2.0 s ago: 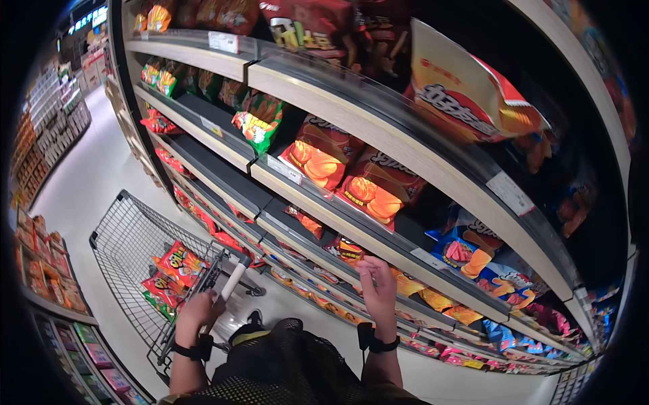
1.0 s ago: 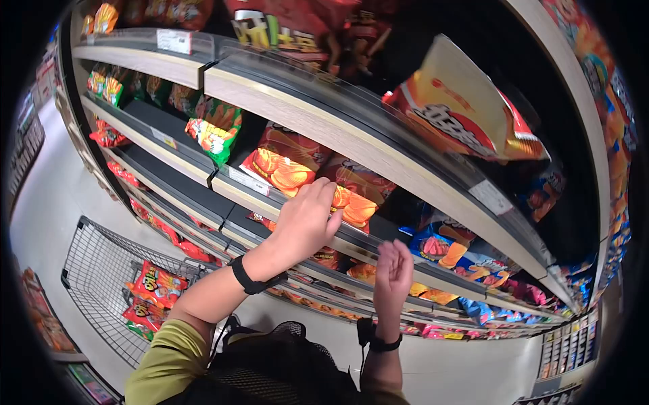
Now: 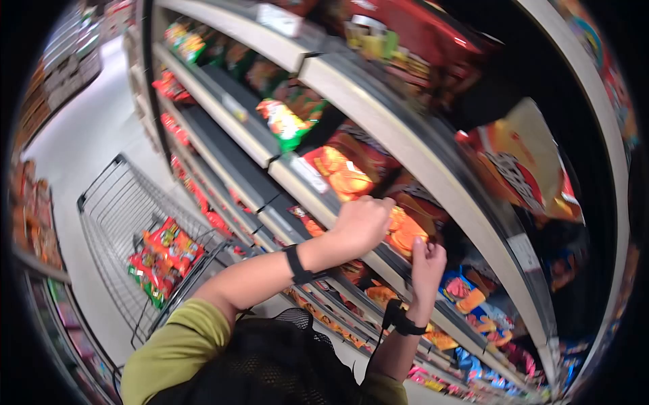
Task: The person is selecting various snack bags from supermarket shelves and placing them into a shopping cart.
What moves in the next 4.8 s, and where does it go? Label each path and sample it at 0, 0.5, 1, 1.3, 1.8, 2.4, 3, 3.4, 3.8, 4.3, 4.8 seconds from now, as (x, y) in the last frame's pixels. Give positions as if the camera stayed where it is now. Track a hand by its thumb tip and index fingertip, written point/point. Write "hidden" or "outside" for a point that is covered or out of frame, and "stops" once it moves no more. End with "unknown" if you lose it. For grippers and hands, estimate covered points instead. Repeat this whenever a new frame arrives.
red and cream chip bag: (411, 221) (435, 222) (413, 223) (411, 215) (421, 226) (363, 257) (326, 264) (330, 265) (308, 273) (262, 262) (263, 253)
left hand: (389, 218)/(386, 207) (377, 246)/(377, 238) (362, 236)/(359, 230) (372, 221)/(371, 212) (385, 237)/(378, 208) (336, 291)/(336, 245) (306, 283)/(308, 253) (302, 283)/(307, 258) (273, 292)/(280, 269) (231, 281)/(235, 262) (236, 275)/(231, 256)
right hand: (418, 236)/(421, 235) (427, 250)/(436, 261) (399, 244)/(415, 251) (404, 236)/(417, 242) (433, 244)/(437, 254) (355, 304)/(375, 279) (333, 297)/(341, 263) (330, 295)/(338, 272) (309, 305)/(317, 285) (265, 303)/(268, 278) (267, 296)/(276, 272)

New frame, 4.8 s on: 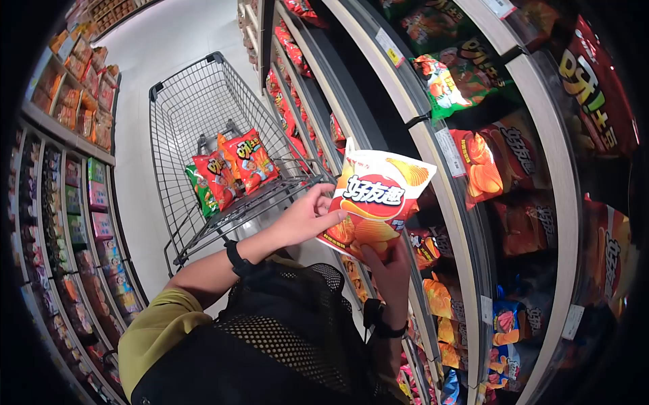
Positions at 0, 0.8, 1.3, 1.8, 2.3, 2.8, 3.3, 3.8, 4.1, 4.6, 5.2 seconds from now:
metal shopping cart: (221, 152) (221, 152) (221, 152) (221, 152) (221, 152) (221, 152) (245, 145) (257, 165) (255, 169) (249, 161) (272, 170)
red and cream chip bag: (373, 200) (366, 192) (306, 166) (224, 146) (230, 126) (242, 105) (241, 119) stops
left hand: (343, 213)/(339, 191) (345, 222)/(348, 182) (287, 179)/(292, 159) (222, 142)/(225, 146) (221, 119)/(224, 124) (243, 105)/(239, 105) (345, 192)/(330, 192) (354, 210)/(344, 193) (352, 211)/(347, 206) (346, 203)/(339, 190) (348, 215)/(345, 201)
right hand: (364, 247)/(380, 226) (373, 236)/(394, 218) (346, 235)/(354, 213) (360, 241)/(365, 227) (363, 251)/(369, 242) (377, 256)/(384, 246) (407, 278)/(410, 267) (416, 289)/(418, 276) (422, 297)/(424, 284) (448, 313)/(452, 305) (521, 336)/(526, 336)

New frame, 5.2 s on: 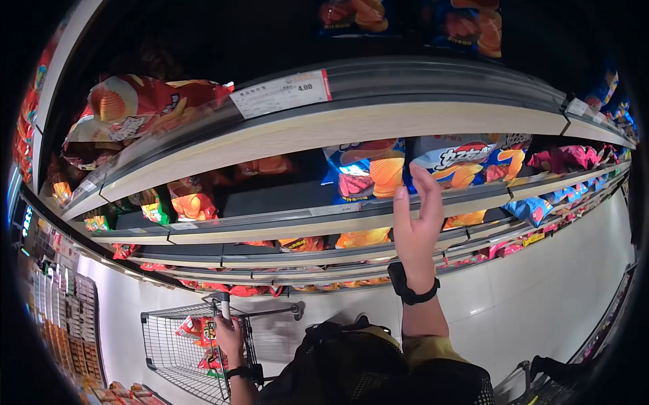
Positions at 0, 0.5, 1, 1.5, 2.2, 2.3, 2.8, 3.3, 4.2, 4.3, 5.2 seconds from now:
metal shopping cart: (188, 344) (191, 350) (195, 350) (194, 349) (202, 356) stops
blue chip bag: (367, 172) (363, 175) (347, 180) (336, 188) (251, 294) (254, 292) (268, 291) (261, 287) (194, 322) (190, 328) (179, 342)
left hand: (233, 317)/(223, 315) (237, 324)/(229, 325) (235, 326)/(228, 327) (235, 327)/(227, 327) (262, 321)/(255, 293) (265, 318)/(255, 291) (266, 314)/(261, 291) (266, 321)/(254, 300) (192, 351)/(186, 330) (190, 356)/(187, 336) (179, 367)/(180, 356)
right hand: (400, 186)/(415, 167) (372, 180)/(393, 167) (375, 164)/(384, 163) (371, 152)/(375, 153) (286, 289)/(291, 287) (289, 290)/(293, 283) (284, 304)/(280, 276) (275, 295)/(274, 271) (205, 346)/(205, 326) (201, 351)/(202, 333) (204, 372)/(201, 359)

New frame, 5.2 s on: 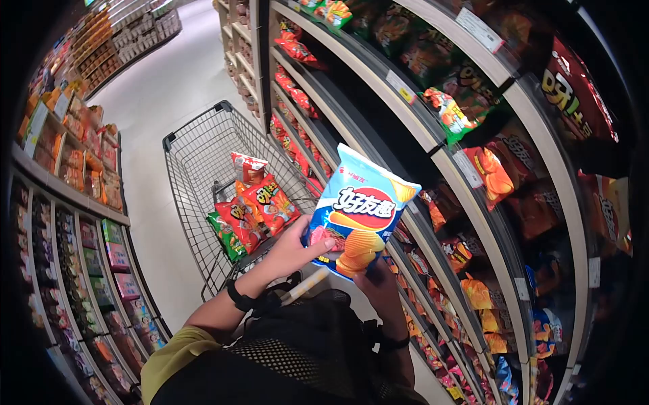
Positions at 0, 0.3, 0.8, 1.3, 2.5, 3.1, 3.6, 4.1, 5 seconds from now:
blue chip bag: (359, 213) (359, 215) (359, 216) (356, 214) (353, 214) (344, 206) (361, 226) (371, 232) (227, 180)
left hand: (331, 239)/(327, 220) (332, 238)/(331, 221) (320, 220)/(329, 224) (326, 225)/(333, 216) (328, 234)/(329, 213) (320, 224)/(323, 209) (331, 247)/(334, 223) (338, 252)/(342, 227) (226, 186)/(221, 188)
right hand: (355, 273)/(359, 253) (356, 273)/(358, 255) (368, 265)/(366, 248) (364, 258)/(365, 241) (373, 254)/(369, 245) (357, 263)/(363, 244) (366, 263)/(375, 237) (367, 247)/(373, 239) (354, 268)/(358, 251)

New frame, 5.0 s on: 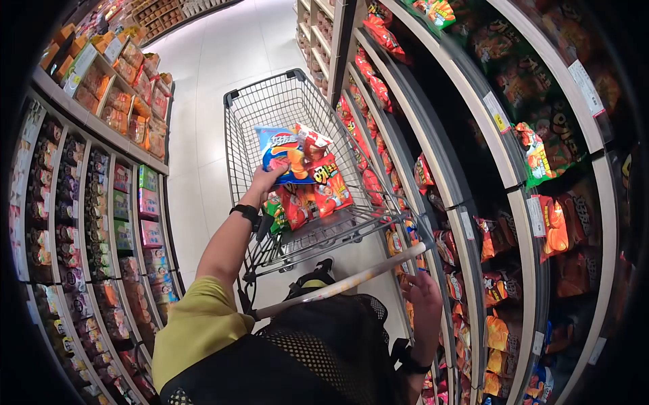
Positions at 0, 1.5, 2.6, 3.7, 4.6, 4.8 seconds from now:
metal shopping cart: (294, 172) (397, 168) (462, 220) (473, 258) (451, 265) (445, 267)
blue chip bag: (284, 154) (288, 174) stops
left hand: (287, 163)/(279, 162) (400, 261)/(400, 239) (443, 236)/(442, 226) (449, 258)/(448, 251) (448, 270)/(444, 263) (446, 277)/(442, 270)
right hand: (414, 286)/(419, 269) (435, 278)/(437, 266) (496, 319)/(498, 311) (542, 375)/(543, 373) (539, 342)/(553, 337) (537, 336)/(550, 330)

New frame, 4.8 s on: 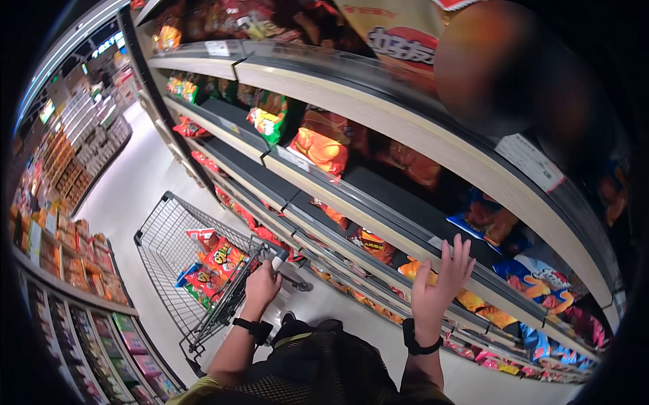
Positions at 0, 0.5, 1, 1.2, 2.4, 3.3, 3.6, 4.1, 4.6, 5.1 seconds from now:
metal shopping cart: (195, 263) (197, 270) (191, 262) (186, 258) (170, 248) (169, 240) (172, 244) (171, 251) stops
dark red chip bag: (332, 214) (332, 214) (332, 214) (332, 214) (332, 214) (338, 210) (271, 208) (187, 226) (168, 230) (157, 238)
left hand: (279, 272)/(269, 268) (273, 282)/(264, 282) (241, 272)/(232, 273) (219, 283)/(213, 274) (178, 268)/(174, 266) (182, 248)/(179, 250) (178, 262)/(176, 261) (161, 238)/(171, 228) (143, 240)/(149, 229) (137, 245)/(145, 242)
right hand: (430, 261)/(445, 240) (383, 279)/(383, 271) (286, 285)/(286, 279) (257, 289)/(259, 282) (311, 223)/(322, 217) (343, 198)/(352, 199) (269, 199)/(273, 200) (180, 229)/(186, 222) (162, 241)/(175, 232) (153, 252)/(160, 247)

